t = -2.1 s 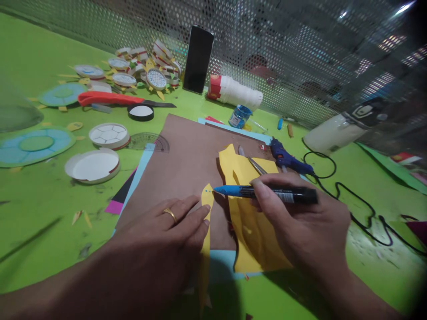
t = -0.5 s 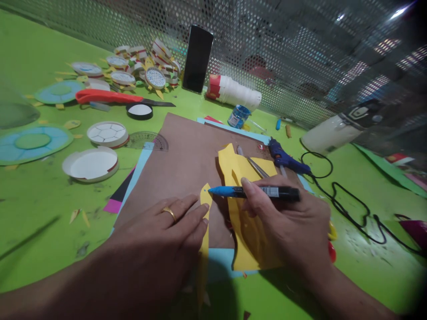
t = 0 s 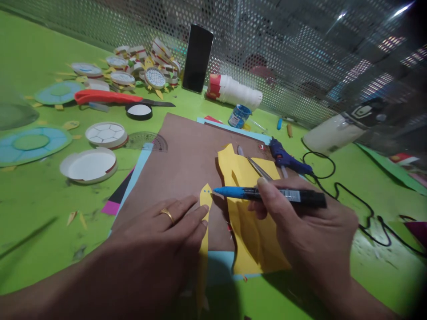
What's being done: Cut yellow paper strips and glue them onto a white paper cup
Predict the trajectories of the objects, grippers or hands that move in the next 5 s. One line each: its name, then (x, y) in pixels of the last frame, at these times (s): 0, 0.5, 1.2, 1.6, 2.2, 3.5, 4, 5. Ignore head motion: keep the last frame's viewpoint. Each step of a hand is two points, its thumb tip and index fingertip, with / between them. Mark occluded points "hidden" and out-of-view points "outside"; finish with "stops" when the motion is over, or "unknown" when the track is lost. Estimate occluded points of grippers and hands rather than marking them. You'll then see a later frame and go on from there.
blue and black marker pen: (270, 196) (261, 196) (260, 203) (372, 181) outside (263, 101) stops
pointed yellow paper strip: (204, 233) (204, 232) (203, 236) (205, 256) (202, 260) (203, 253) (206, 261) (204, 240)
left hand: (193, 246)/(212, 224) (195, 249)/(212, 226) (190, 243)/(207, 223) (201, 255)/(216, 234) (200, 268)/(210, 237) (196, 260)/(210, 244) (203, 254)/(206, 250) (209, 215)/(230, 185)
right hand: (259, 184)/(260, 194) (249, 187)/(252, 198) (240, 196)/(244, 203) (339, 157)/(321, 167) (373, 117)/(380, 104) (259, 101)/(260, 102) (257, 170)/(255, 171) (259, 178)/(247, 175)

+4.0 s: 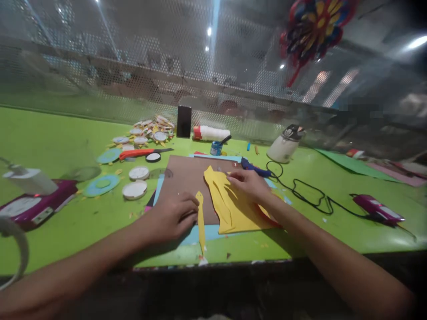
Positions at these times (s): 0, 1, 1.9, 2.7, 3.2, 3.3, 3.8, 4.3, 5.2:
pointed yellow paper strip: (201, 222) (201, 222) (215, 224) (223, 203) (231, 186) (232, 186) (180, 132) (155, 146) (145, 144)
light brown paper sheet: (196, 182) (196, 182) (196, 182) (196, 182) (196, 182) (196, 182) (196, 182) (196, 182) (185, 188)
left hand: (198, 215)/(201, 220) (201, 205)/(212, 189) (217, 205)/(220, 165) (204, 178)/(205, 166) (231, 186)/(232, 182) (234, 188)/(236, 185) (189, 144)/(186, 144) (160, 151)/(160, 147) (158, 159)/(156, 153)
right hand: (227, 179)/(227, 180) (223, 180)/(219, 181) (216, 192)/(215, 197) (218, 190)/(220, 193) (233, 175)/(230, 176) (231, 176)/(227, 177) (224, 184)/(219, 185) (202, 217)/(201, 218) (203, 218)/(187, 212)

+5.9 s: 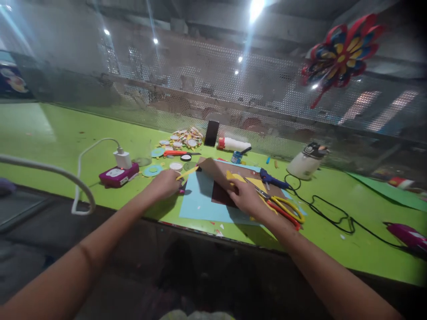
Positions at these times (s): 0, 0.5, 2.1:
scissors with red and yellow handles: (273, 202) (275, 203) (287, 208)
light brown paper sheet: (220, 172) (217, 178) (253, 176)
yellow paper sheet: (248, 185) (253, 194) (270, 192)
light blue paper sheet: (206, 200) (193, 203) (226, 172)
left hand: (182, 184)/(181, 189) (182, 184)/(183, 185) (196, 180)/(192, 178)
right hand: (228, 191)/(227, 184) (215, 219)/(209, 210) (244, 190)/(237, 188)

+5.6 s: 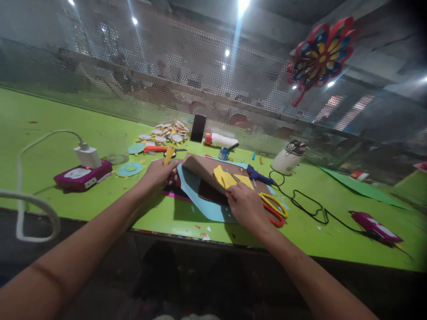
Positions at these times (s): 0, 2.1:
pointed yellow paper strip: (168, 158) (198, 132)
light brown paper sheet: (208, 171) (226, 164)
yellow paper sheet: (236, 182) (246, 184)
light blue paper sheet: (200, 197) (189, 192)
dark brown paper sheet: (211, 193) (212, 179)
left hand: (182, 162)/(175, 170) (208, 149)/(208, 147)
right hand: (229, 194)/(226, 197) (210, 199)/(211, 198)

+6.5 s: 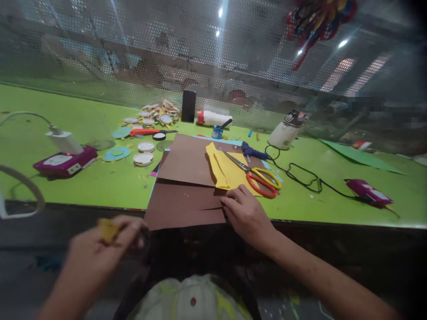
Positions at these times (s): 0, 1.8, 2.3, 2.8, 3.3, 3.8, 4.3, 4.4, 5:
pointed yellow paper strip: (109, 231) (189, 226) (188, 208) (216, 210) (237, 211) (233, 208) (233, 201) (233, 200) (244, 189)
scissors with red and yellow handles: (252, 173) (277, 167) (274, 292) (246, 295) (250, 306) (250, 291) (253, 286) (253, 286) (252, 273)
dark brown paper sheet: (187, 204) (183, 205) (209, 206) (193, 208) (179, 210) (179, 209) (182, 210) (182, 210) (192, 211)
left hand: (145, 219)/(141, 229) (218, 222)/(222, 235) (207, 227)/(209, 227) unknown
right hand: (227, 204)/(222, 206) (269, 171)/(266, 164) (273, 316)/(258, 282) (249, 315)/(237, 283) outside/(238, 290) (252, 313)/(240, 275) (252, 309)/(244, 273) (252, 311)/(244, 274) (257, 295)/(250, 261)

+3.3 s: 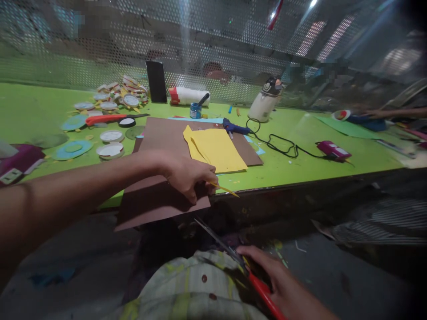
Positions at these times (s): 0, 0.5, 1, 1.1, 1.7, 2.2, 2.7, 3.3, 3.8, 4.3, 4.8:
pointed yellow paper strip: (223, 188) (219, 185) (219, 179) (219, 177) (228, 164) (228, 166) (228, 166) (226, 152) (207, 117) (195, 117) (157, 88)
scissors with red and yellow handles: (245, 267) (244, 254) (245, 250) (245, 250) (244, 239) (242, 241) (242, 240) (243, 242) (269, 167) (239, 149) (242, 145)
dark brown paper sheet: (163, 199) (163, 198) (167, 198) (167, 198) (178, 197) (177, 199) (178, 198) (177, 197) (177, 197) (177, 197) (168, 194)
small brown paper piece: hidden hidden hidden hidden hidden hidden (218, 191) (221, 178) (216, 144) (205, 134) (177, 106)
right hand: (246, 280)/(233, 255) (247, 270)/(234, 242) (247, 267)/(237, 241) (247, 268)/(237, 241) (250, 255)/(241, 229) (238, 254)/(238, 231) (237, 253)/(238, 231) (241, 255)/(239, 234) (269, 175)/(267, 165) (245, 152)/(241, 147) (179, 212)/(164, 200)

